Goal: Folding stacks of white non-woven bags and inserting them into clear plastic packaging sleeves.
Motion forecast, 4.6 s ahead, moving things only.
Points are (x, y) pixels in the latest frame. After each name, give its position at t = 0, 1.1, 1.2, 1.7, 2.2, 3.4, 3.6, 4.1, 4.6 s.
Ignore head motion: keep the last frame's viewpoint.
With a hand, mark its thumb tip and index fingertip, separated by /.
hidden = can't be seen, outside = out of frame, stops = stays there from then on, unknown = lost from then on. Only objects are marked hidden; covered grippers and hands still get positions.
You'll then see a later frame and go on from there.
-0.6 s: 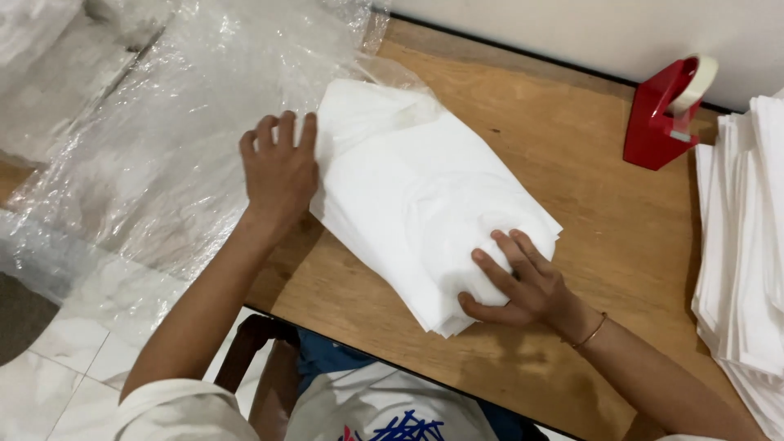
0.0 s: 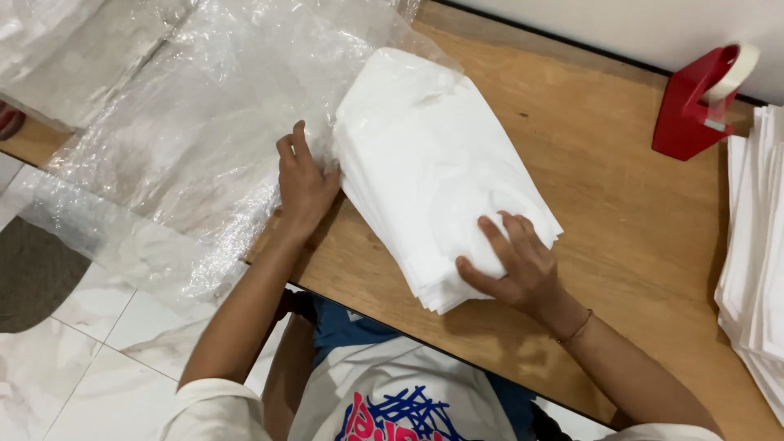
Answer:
stack of white non-woven bags: (439, 181) (443, 183) (446, 182) (443, 172) (425, 151) (379, 155) (379, 143) (379, 136) (354, 102)
clear plastic sleeve: (328, 49) (312, 37) (319, 37) (352, 37) (362, 50) (352, 88) (358, 89) (354, 95) (343, 104)
left hand: (331, 169)/(301, 123) (442, 84)/(430, 69) (446, 83)/(428, 76) (489, 120)/(467, 111) (347, 174)/(342, 133) (470, 150)/(478, 152) (452, 171)/(472, 151) (335, 181)/(341, 171) (368, 220)/(382, 209)
right hand: (469, 257)/(449, 259) (447, 281)/(446, 279) (447, 283)/(447, 281) (445, 292)/(444, 282) (439, 254)/(418, 246) (384, 254)/(361, 254) (383, 242)/(378, 232) (391, 217)/(379, 193) (352, 213)/(329, 174)

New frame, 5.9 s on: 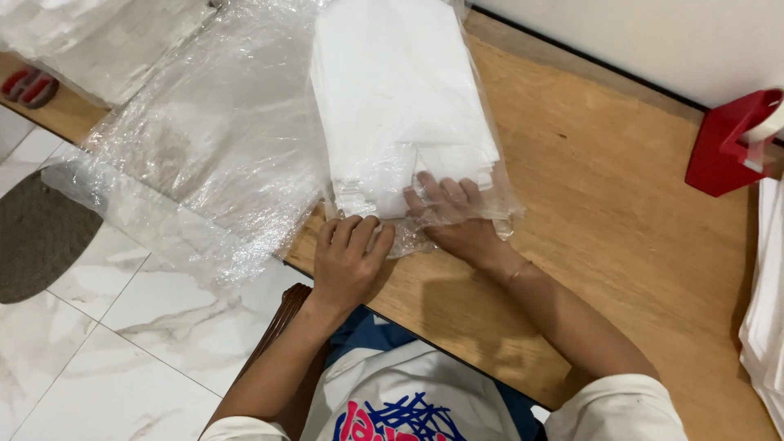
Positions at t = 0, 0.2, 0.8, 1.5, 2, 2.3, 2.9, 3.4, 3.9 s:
stack of white non-woven bags: (401, 100) (404, 105) (385, 103) (385, 103) (385, 103) (385, 103) (383, 96) (381, 91) (386, 88)
clear plastic sleeve: (404, 120) (408, 123) (395, 113) (386, 122) (384, 122) (386, 114) (385, 100) (382, 94) (386, 91)
left hand: (379, 231)/(388, 228) (394, 241)/(399, 238) (313, 209)/(324, 188) (361, 243)/(355, 238) (363, 255)/(352, 230) (352, 241)/(347, 230) (352, 214)/(348, 205) (341, 158)/(347, 156) (418, 213)/(413, 170)
right hand: (413, 218)/(404, 193) (412, 228)/(417, 219) (403, 229)/(400, 210) (467, 228)/(461, 222) (429, 244)/(434, 228) (446, 224)/(442, 215) (413, 204)/(426, 196) (421, 162)/(426, 161) (420, 159)/(435, 166)

